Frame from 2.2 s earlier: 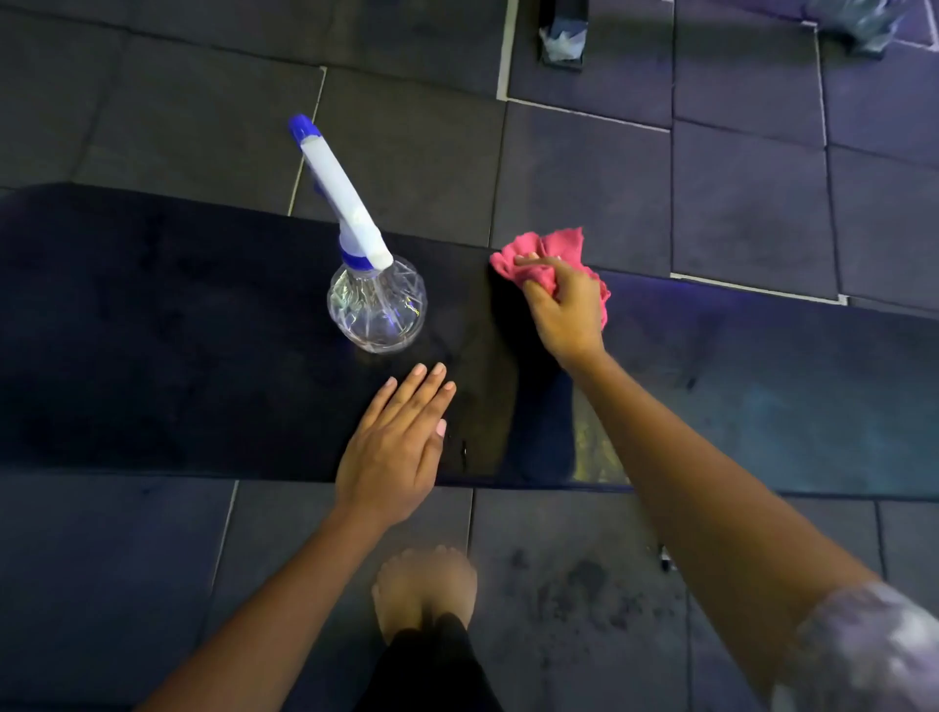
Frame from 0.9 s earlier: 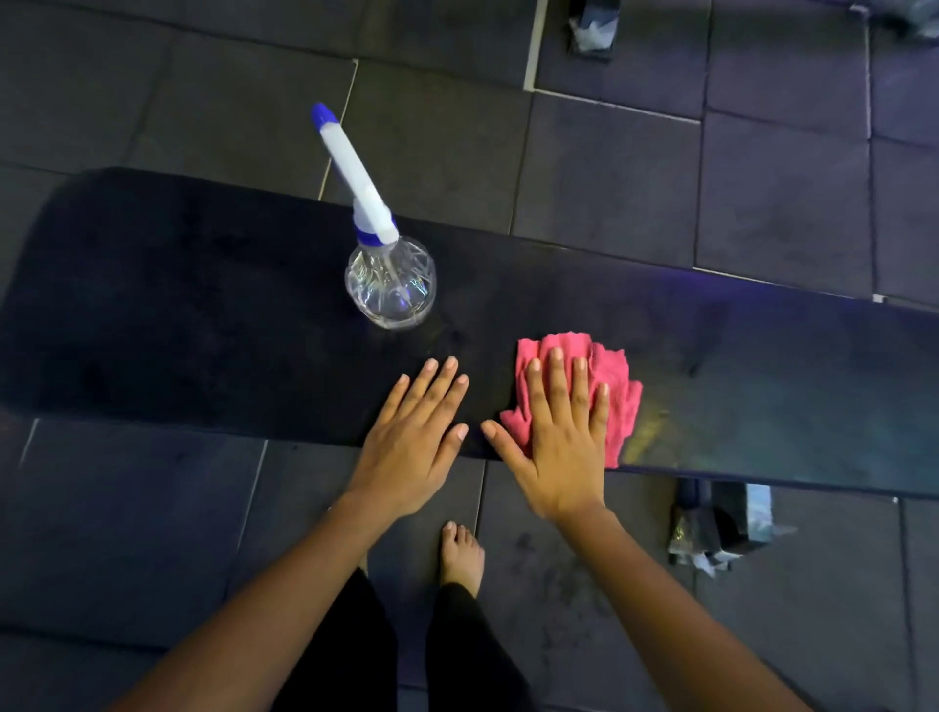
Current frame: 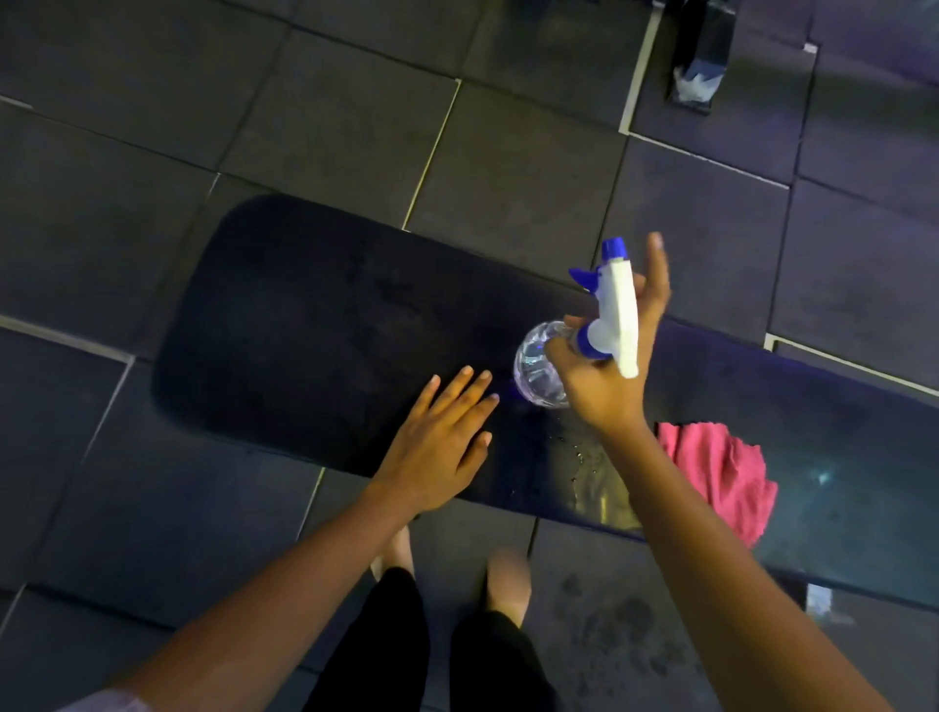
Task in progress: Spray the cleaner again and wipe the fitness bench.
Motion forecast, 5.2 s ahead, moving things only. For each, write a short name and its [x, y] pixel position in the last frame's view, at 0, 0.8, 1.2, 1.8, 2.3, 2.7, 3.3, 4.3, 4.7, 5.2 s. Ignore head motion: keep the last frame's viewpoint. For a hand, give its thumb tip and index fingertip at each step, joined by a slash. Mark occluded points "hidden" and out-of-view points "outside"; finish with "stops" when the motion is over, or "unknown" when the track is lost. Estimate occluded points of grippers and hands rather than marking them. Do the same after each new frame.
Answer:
pink towel: [722, 477] [722, 477] [722, 477] [722, 477] [722, 477] [722, 477] [704, 474] [625, 339] [616, 366] [624, 319]
clear spray bottle with white and blue nozzle: [581, 345] [525, 429] [349, 419] [522, 569] [750, 430] [776, 353] [786, 362] stops
left hand: [484, 431]/[492, 392] [436, 329]/[448, 290] [272, 331]/[264, 281] [439, 423]/[443, 374] [603, 421]/[608, 375] [620, 430]/[621, 389] [615, 434]/[615, 395] [502, 380]/[517, 341] [525, 394]/[528, 355] [595, 340]/[601, 326]
right hand: [556, 332]/[621, 255] [480, 387]/[488, 377] [272, 364]/[315, 359] [454, 493]/[486, 508] [716, 388]/[748, 346] [775, 312]/[822, 284] [645, 495]/[681, 438] [569, 343]/[595, 299] [584, 403]/[620, 362] [638, 348]/[635, 308]

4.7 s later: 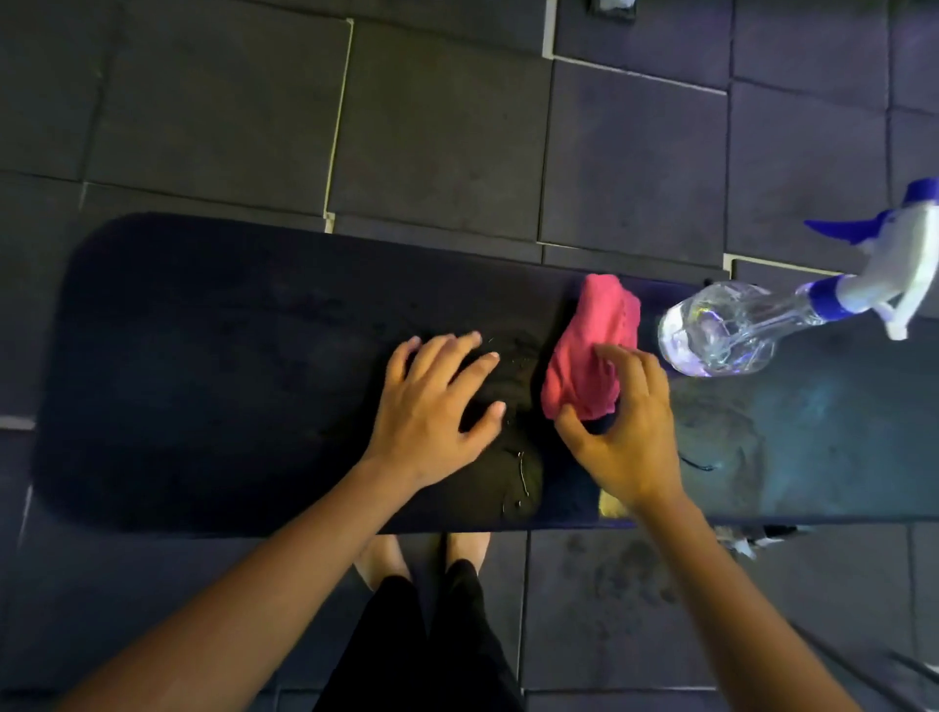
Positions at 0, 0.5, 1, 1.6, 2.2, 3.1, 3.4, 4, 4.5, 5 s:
pink towel: [591, 348] [594, 294] [579, 346] [570, 343] [470, 324] [562, 323] [407, 301] [176, 267] [112, 385] [212, 491]
left hand: [497, 402]/[492, 355] [565, 329]/[568, 310] [534, 412]/[540, 392] [429, 363]/[426, 320] [361, 339]/[347, 297] [404, 354]/[405, 318] [283, 384]/[291, 343] [34, 365]/[48, 318] outside outside/[40, 406]
right hand: [565, 402]/[595, 344] [613, 324]/[603, 279] [611, 434]/[581, 401] [516, 329]/[591, 292] [473, 315]/[456, 271] [523, 311]/[577, 262] [353, 297]/[406, 233] [111, 288]/[131, 203] [100, 447]/[33, 396] [214, 562]/[145, 578]

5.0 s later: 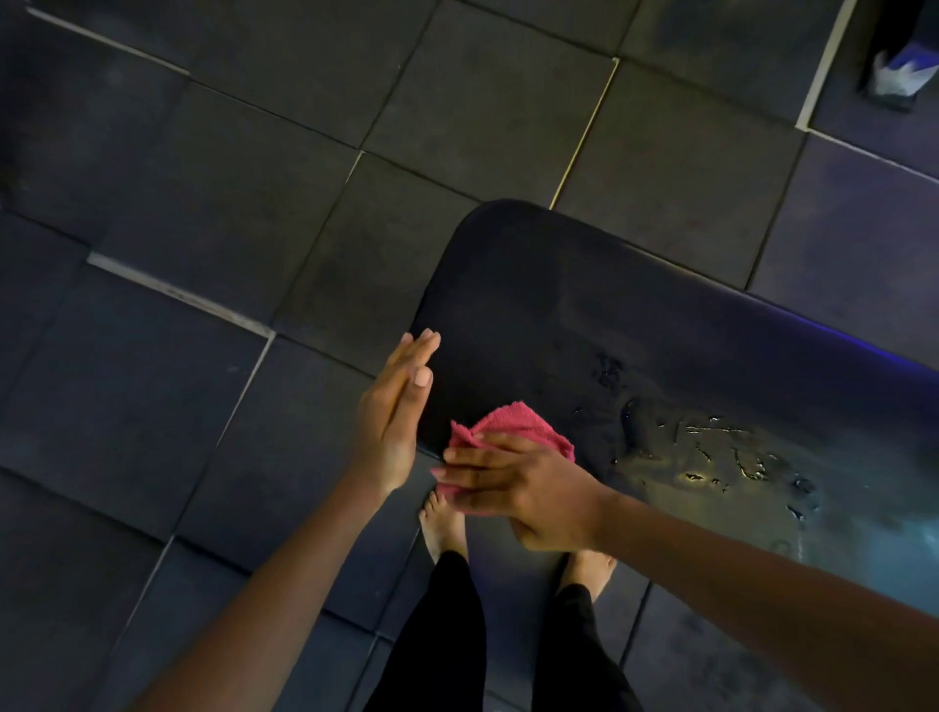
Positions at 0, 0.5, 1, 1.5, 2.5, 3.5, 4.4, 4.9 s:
pink towel: [508, 448] [636, 354] [625, 470] [664, 363] outside [901, 524] [851, 550] [755, 437]
left hand: [424, 368]/[435, 336] [523, 379]/[523, 337] [529, 375]/[529, 335] [582, 382]/[580, 339] [829, 513]/[815, 463] [772, 481]/[759, 432] [691, 527]/[688, 470] [624, 480]/[604, 425]
right hand: [505, 509]/[448, 501] [663, 373]/[646, 306] [617, 499]/[555, 466] [604, 365]/[615, 311] outside [854, 518]/[877, 456] [805, 575]/[827, 501] [748, 449]/[756, 390]

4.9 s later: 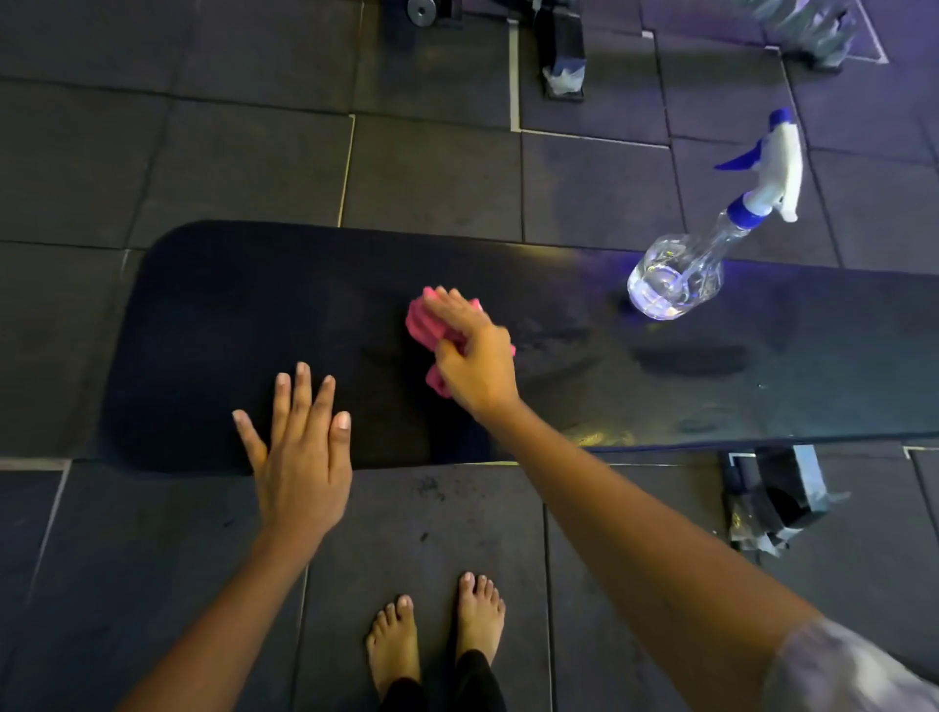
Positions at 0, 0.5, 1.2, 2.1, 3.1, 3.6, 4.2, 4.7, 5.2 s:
pink towel: [452, 338] [425, 422] [523, 412] [593, 403] [777, 379] [700, 365] [508, 343] stops
left hand: [340, 414]/[325, 378] [365, 466]/[353, 425] [413, 482]/[401, 433] [479, 462]/[471, 409] [780, 398]/[749, 381] [649, 356]/[658, 355] [385, 290]/[392, 285] [481, 396]/[452, 403] [444, 428]/[442, 428]
right hand: [451, 350]/[434, 300] [424, 478]/[376, 428] [518, 468]/[499, 396] [569, 453]/[550, 380] [776, 409]/[755, 373] [733, 367]/[701, 363] [592, 272]/[575, 261] [607, 341]/[615, 321] [585, 340]/[593, 348]

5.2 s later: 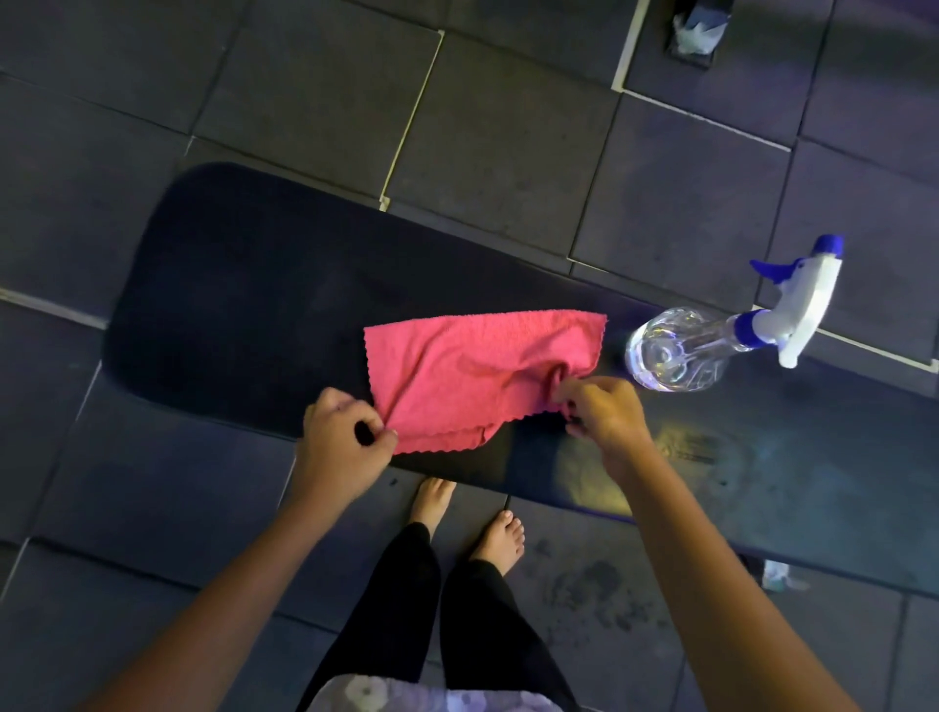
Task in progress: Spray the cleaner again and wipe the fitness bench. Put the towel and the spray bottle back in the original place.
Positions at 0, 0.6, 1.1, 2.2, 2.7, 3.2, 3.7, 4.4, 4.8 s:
pink towel: [481, 374] [485, 373] [507, 293] [556, 373] [569, 381] [853, 524] [703, 447] [886, 683] outside
clear spray bottle with white and blue nozzle: [722, 338] [722, 338] [722, 338] [722, 338] [722, 338] [715, 338] [709, 336] [752, 441] outside
left hand: [391, 436]/[384, 440] [409, 413]/[400, 412] [379, 298]/[362, 282] [555, 433]/[568, 408] [534, 386]/[550, 370] [701, 391]/[688, 318] [725, 363]/[709, 309] [792, 492]/[789, 401] outside
right hand: [554, 393]/[557, 405] [562, 397]/[578, 399] [633, 318]/[660, 313] [609, 398]/[608, 426] [586, 398]/[582, 402] [842, 516]/[851, 521] [658, 474]/[664, 459] [867, 655]/[915, 692] unknown

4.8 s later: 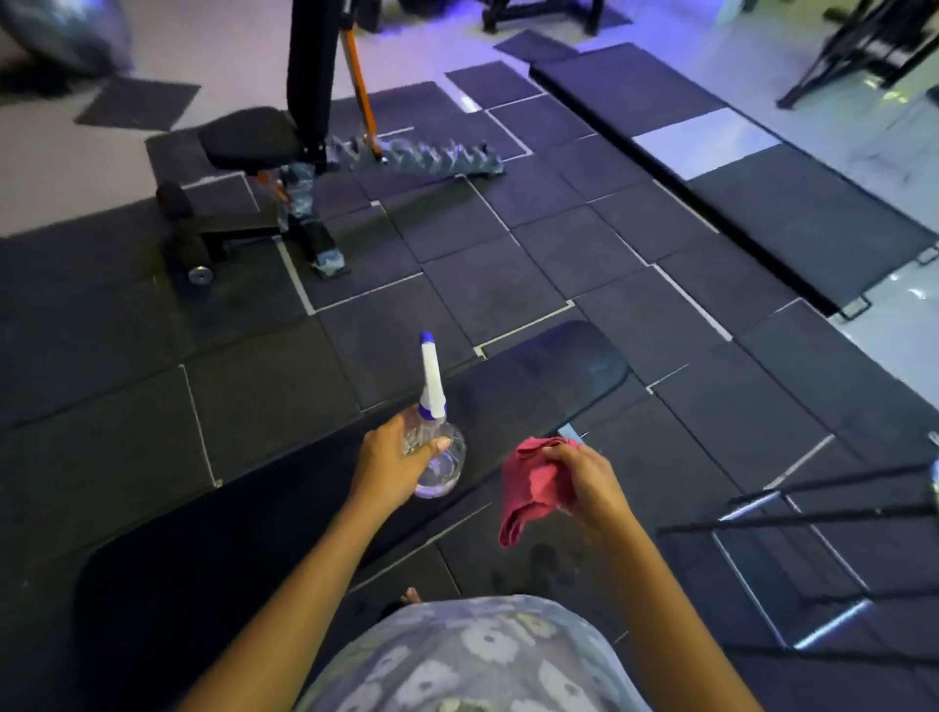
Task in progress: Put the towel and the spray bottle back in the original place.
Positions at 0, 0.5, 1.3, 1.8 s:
pink towel: [536, 484] [799, 540] outside outside
clear spray bottle with white and blue nozzle: [433, 435] [719, 454] outside outside
left hand: [445, 442]/[429, 419] [711, 462]/[703, 434] outside outside
right hand: [542, 460]/[535, 454] [815, 527]/[821, 519] outside outside

